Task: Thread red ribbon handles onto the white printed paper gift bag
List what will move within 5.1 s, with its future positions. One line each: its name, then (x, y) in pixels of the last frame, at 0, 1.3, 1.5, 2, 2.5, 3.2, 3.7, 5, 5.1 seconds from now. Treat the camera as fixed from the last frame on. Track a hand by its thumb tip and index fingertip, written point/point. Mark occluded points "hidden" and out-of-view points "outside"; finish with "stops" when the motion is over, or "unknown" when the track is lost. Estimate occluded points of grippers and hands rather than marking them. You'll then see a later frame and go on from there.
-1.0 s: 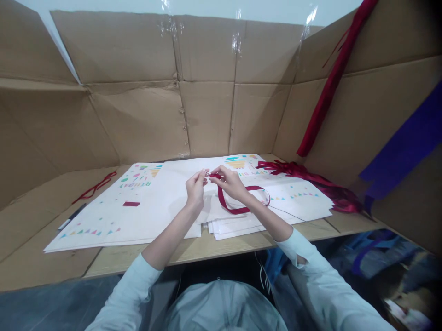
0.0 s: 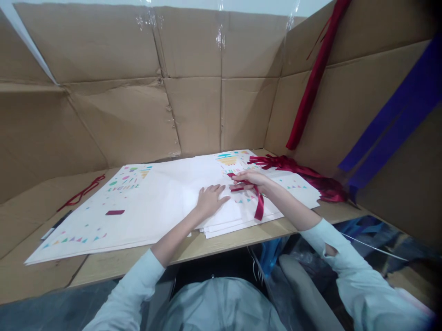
red satin ribbon: (259, 200) (244, 207) (244, 207) (244, 208) (264, 206) (249, 202) (248, 205) (251, 204) (251, 203)
thin metal threading rod: (325, 226) (296, 220) (294, 218) (302, 209) (321, 178) (281, 171) (284, 174) (258, 184) (251, 185)
right hand: (231, 180)/(236, 180) (220, 183)/(224, 186) (220, 183)/(225, 186) (219, 187)/(225, 188) (234, 187)/(241, 185) (231, 189)/(232, 190) (226, 193)/(228, 190) (268, 183)/(268, 186) (262, 182)/(263, 186)

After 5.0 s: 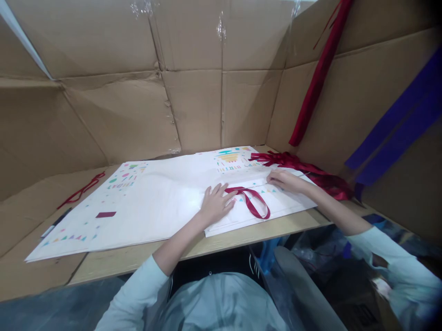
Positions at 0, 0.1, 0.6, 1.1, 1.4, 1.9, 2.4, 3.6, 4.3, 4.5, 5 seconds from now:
red satin ribbon: (251, 202) (252, 201) (231, 189) (239, 186) (240, 186) (244, 183) (243, 185) (268, 177) stops
white paper gift bag: (168, 198) (168, 198) (168, 198) (168, 197) (169, 197) (179, 194) (185, 195) (205, 187) (202, 188) (204, 187) (206, 187)
thin metal threading rod: (259, 181) (252, 182) (244, 181) (244, 181) (258, 182) (253, 175) (238, 180) hidden hidden hidden (157, 199)
left hand: (234, 202)/(237, 192) (234, 202)/(237, 191) (235, 202)/(236, 191) (217, 194)/(217, 186) (214, 202)/(210, 188) (235, 199)/(227, 184) (243, 198)/(234, 183) (165, 203)/(166, 199) (164, 196)/(163, 195) (164, 196)/(164, 194) (159, 202)/(162, 195)
right hand: (269, 181)/(269, 184) (263, 179)/(264, 183) (231, 185)/(231, 189) (257, 172)/(257, 174) (269, 179)/(269, 180) (266, 174)/(266, 169) (240, 179)/(239, 178) (238, 185)/(234, 181) unknown

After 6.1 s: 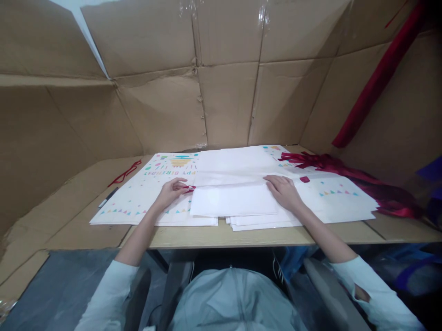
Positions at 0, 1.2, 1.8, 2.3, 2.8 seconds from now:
thin metal threading rod: (180, 189) (30, 115) (170, 187) (183, 171) (183, 171)
left hand: (189, 190)/(187, 182) outside/(4, 96) (182, 176)/(185, 187) unknown

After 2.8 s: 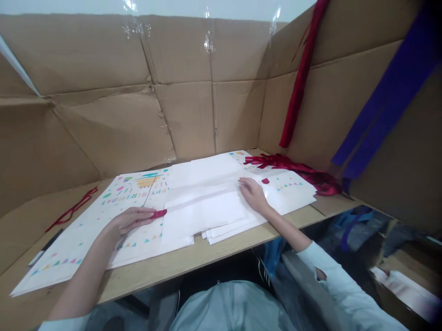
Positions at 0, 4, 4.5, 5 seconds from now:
right hand: (243, 186)/(238, 182) (267, 183)/(265, 182) stops

